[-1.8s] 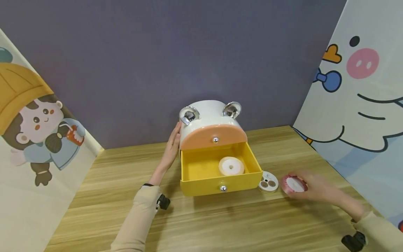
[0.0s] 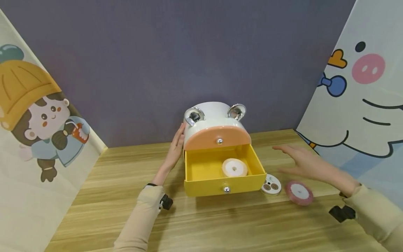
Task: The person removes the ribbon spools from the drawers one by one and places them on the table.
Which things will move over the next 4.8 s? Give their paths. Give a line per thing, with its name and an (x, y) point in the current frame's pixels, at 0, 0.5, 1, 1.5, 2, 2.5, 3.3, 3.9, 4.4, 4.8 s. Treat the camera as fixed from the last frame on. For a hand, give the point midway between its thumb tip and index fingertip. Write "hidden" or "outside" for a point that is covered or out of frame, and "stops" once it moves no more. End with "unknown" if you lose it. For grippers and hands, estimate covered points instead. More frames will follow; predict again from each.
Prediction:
cream ribbon spool: (235, 168) (235, 168) (233, 168) (233, 168) (233, 169) (233, 169) (231, 165) (236, 160) (249, 155) (264, 153)
right hand: (279, 160) (244, 161) (234, 167) (231, 167) (232, 168) (231, 169) (229, 168) (234, 163) (246, 158) (260, 156)

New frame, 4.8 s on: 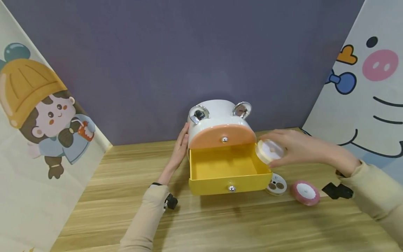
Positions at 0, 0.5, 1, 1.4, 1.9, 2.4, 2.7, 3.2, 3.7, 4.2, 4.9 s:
cream ribbon spool: (269, 152) (285, 154) (291, 157) (291, 157) (286, 160) (282, 160) (280, 160) (279, 162) stops
right hand: (266, 155) (282, 157) (288, 158) (287, 159) (283, 161) (280, 159) stops

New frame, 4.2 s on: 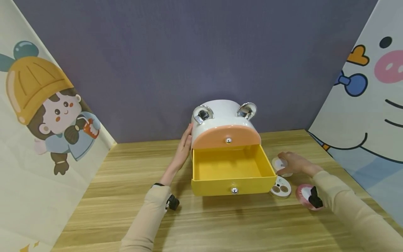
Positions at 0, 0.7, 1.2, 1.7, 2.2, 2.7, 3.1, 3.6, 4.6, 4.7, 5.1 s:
yellow drawer: (232, 173) (232, 173) (232, 173) (232, 173) (232, 173) (232, 171) (230, 167) (229, 161) (226, 155) stops
right hand: (281, 167) (283, 164) (277, 191) (253, 207) (234, 197) (233, 190) (230, 181) (228, 169) (226, 159) stops

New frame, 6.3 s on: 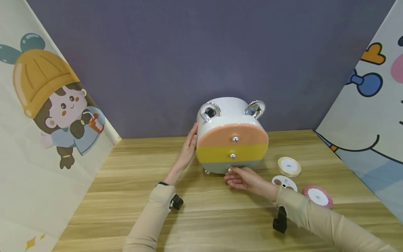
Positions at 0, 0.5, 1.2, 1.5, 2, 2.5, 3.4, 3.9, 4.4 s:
green ribbon spool: hidden hidden (235, 175) (235, 175) (235, 175) (235, 175) (235, 175) (235, 175) (236, 186)
grey-green drawer: (230, 168) (230, 168) (232, 173) (233, 176) (235, 181) stops
right hand: (230, 173) (230, 174) (231, 184) (232, 190) (234, 202) (236, 208) (236, 181) (237, 184) (238, 184)

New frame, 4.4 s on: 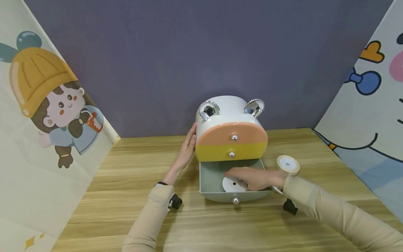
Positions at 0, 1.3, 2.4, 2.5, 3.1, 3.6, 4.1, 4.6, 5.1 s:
green ribbon spool: (235, 184) (263, 176) (309, 164) (311, 166) (313, 170) stops
right hand: (237, 182) (260, 175) (310, 166) (312, 167) (317, 171) stops

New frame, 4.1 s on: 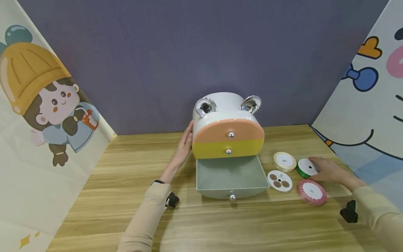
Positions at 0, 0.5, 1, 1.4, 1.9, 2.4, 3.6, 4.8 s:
grey-green drawer: (232, 178) (232, 178) (232, 178) (232, 178) (232, 178) (232, 178) (231, 177) (228, 166)
right hand: (314, 171) (314, 171) (314, 171) (313, 166) (290, 177) (251, 208) (233, 197) (229, 176)

